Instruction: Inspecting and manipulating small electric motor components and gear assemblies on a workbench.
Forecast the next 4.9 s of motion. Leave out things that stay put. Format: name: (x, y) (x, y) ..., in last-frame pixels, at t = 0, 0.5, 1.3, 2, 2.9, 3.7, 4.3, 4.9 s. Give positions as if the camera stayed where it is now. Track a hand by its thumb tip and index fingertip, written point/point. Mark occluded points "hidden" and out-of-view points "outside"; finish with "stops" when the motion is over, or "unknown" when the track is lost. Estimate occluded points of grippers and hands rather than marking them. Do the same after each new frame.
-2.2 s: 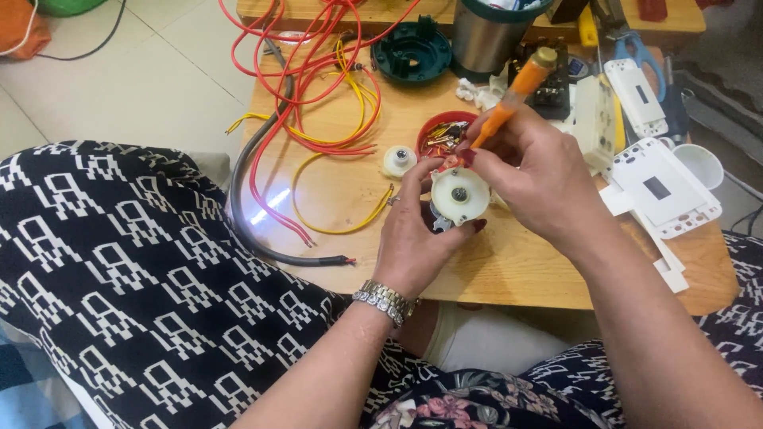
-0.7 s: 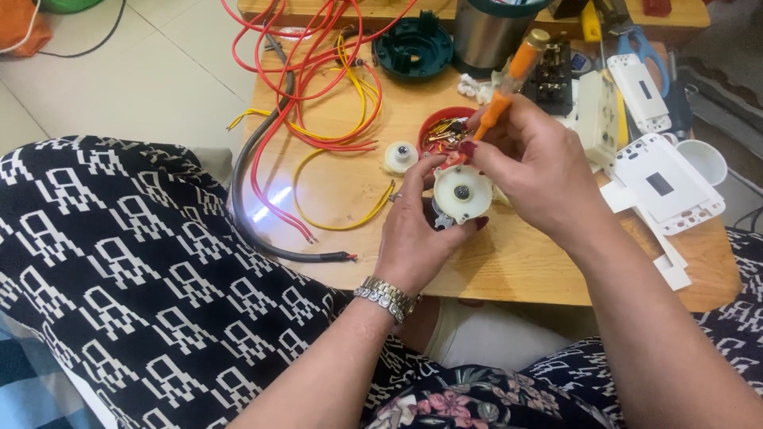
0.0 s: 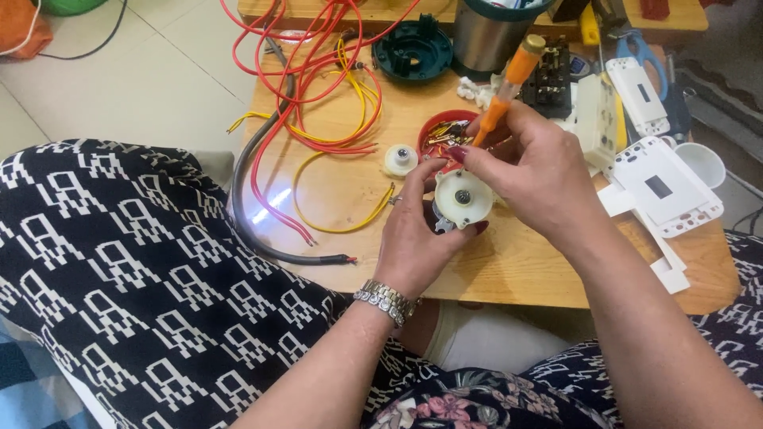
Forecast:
orange screwdriver: (501, 102) (500, 105) (504, 107) (499, 108) (504, 117) (494, 103) (567, 122) (490, 206)
small electric motor with cream housing: (460, 201) (460, 203) (461, 202) (460, 200) (461, 205) (462, 205) (442, 188) (400, 187)
left hand: (481, 231)/(443, 161) (480, 231)/(446, 161) (480, 233)/(445, 162) (479, 231)/(444, 160) (480, 235)/(443, 163) (480, 233)/(448, 167) (449, 211)/(433, 163) (397, 199)/(398, 151)
right hand: (464, 158)/(473, 140) (472, 159)/(479, 142) (471, 159)/(473, 143) (471, 161)/(474, 145) (461, 166)/(473, 154) (474, 163)/(466, 139) (510, 147)/(503, 136) (465, 202)/(453, 178)

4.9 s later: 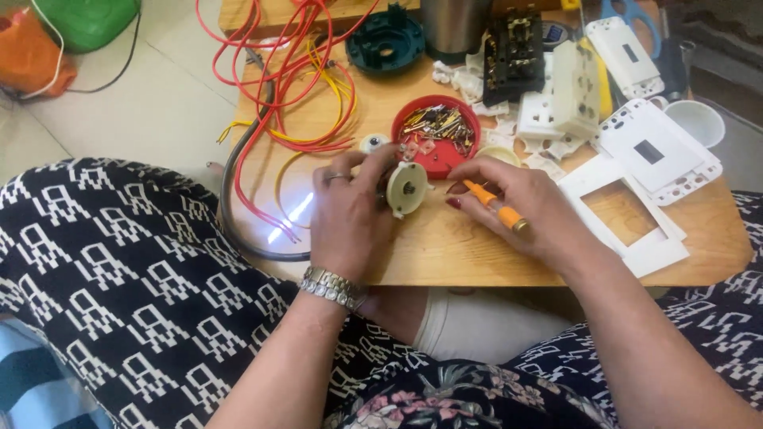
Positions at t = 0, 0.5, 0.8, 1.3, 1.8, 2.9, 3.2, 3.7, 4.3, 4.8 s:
orange screwdriver: (490, 201) (468, 211) (472, 211) (465, 220) (441, 219) (389, 204) (389, 208) (378, 226) (378, 227) (362, 234)
small electric motor with cream housing: (398, 187) (387, 189) (388, 188) (373, 183) (346, 166) (343, 167) (348, 175) (335, 176) stops
left hand: (396, 200)/(394, 151) (370, 215)/(351, 172) (380, 170)/(358, 179) (392, 173)/(353, 164) (335, 151)/(317, 146) (297, 145)/(340, 142) (310, 154)/(334, 143) (292, 152)/(319, 161) (294, 148)/(320, 155) (304, 151)/(322, 158)
right hand: (463, 199)/(451, 176) (436, 214)/(428, 185) (439, 215)/(428, 180) (436, 223)/(419, 189) (417, 288)/(422, 162) (401, 224)/(389, 205) (403, 225)/(393, 209) (393, 242)/(377, 226) (391, 241)/(378, 227) (370, 250)/(360, 225)

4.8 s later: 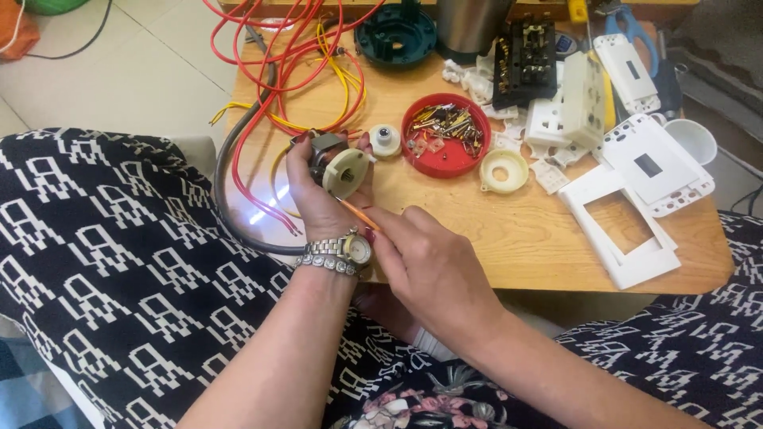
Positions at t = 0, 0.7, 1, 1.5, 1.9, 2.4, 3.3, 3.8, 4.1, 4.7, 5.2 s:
orange screwdriver: (367, 220) (361, 214) (362, 225) (383, 215) (431, 197) (418, 185) (412, 179) (416, 195) (420, 192) (414, 188) (409, 185)
small electric motor with cream housing: (339, 167) (337, 162) (342, 176) (344, 163) (350, 166) (350, 164) (350, 165) (351, 166) (352, 165) (361, 167) (361, 170)
left hand: (306, 134)/(324, 144) (299, 133)/(318, 144) (307, 147)/(332, 145) (297, 124)/(322, 139) (320, 129)/(328, 143) (328, 132)/(330, 145) (344, 136)/(334, 146) (345, 136)/(339, 147) (346, 138)/(341, 147) (356, 143)/(347, 151) (355, 143)/(348, 152)
right hand: (376, 237)/(365, 212) (383, 232)/(360, 209) (383, 248)/(368, 227) (401, 229)/(378, 208) (437, 215)/(424, 187) (421, 202)/(409, 173) (425, 198)/(410, 170) (421, 195)/(396, 197) (418, 201)/(408, 180) (421, 199)/(410, 185) (420, 197)/(405, 191)

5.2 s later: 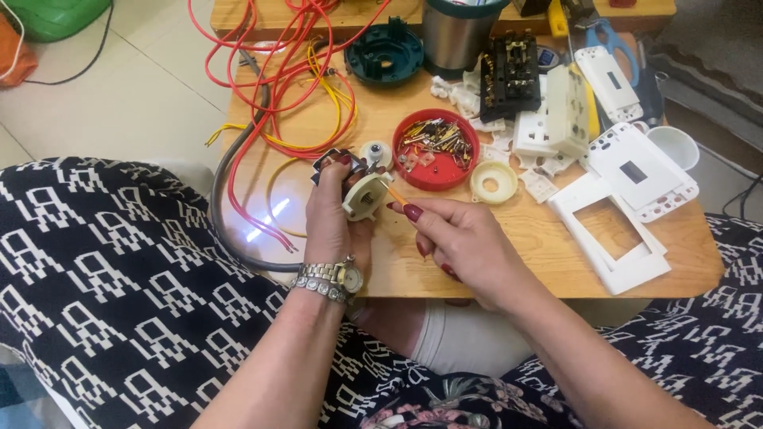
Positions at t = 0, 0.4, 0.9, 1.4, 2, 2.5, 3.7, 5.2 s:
orange screwdriver: (401, 200) (411, 211) (415, 214) (475, 216) (491, 202) (515, 201) stops
small electric motor with cream housing: (354, 186) (357, 188) (356, 184) (363, 173) (379, 172) (431, 214) (444, 200) (446, 198)
small white plastic gear assembly: (376, 155) (376, 155) (376, 155) (376, 155) (376, 155) (376, 155) (378, 160) (415, 135)
left hand: (347, 160)/(342, 168) (353, 165)/(347, 172) (356, 160)/(349, 163) (323, 143)/(341, 153) (341, 141)/(363, 153) (404, 163)/(428, 215) (393, 176)/(363, 148) (428, 151)/(412, 114)
right hand: (412, 211)/(398, 205) (417, 214)/(395, 214) (422, 207)/(397, 211) (480, 226)/(469, 213) (488, 193)/(487, 182) (443, 250)/(435, 177) (428, 229)/(448, 194) (432, 229)/(451, 198)

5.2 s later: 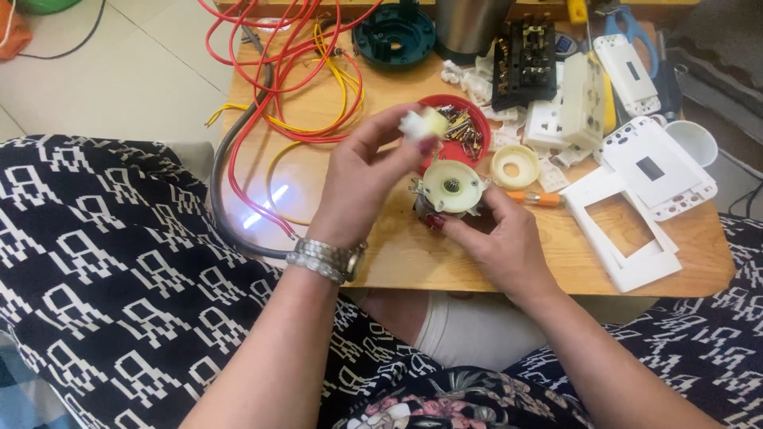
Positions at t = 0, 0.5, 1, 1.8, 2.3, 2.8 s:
small white plastic gear assembly: (423, 125) (452, 176) (450, 175) (423, 133) (417, 134) (443, 169)
left hand: (434, 143)/(418, 104) (456, 207)/(458, 160) (463, 202)/(459, 156) (439, 154)/(405, 93) (430, 142)/(423, 90) (464, 200)/(467, 133)
right hand: (434, 224)/(454, 193) (444, 227)/(454, 205) (444, 227)/(461, 218) (439, 227)/(452, 194) (444, 223)/(458, 187) (447, 222)/(465, 214)

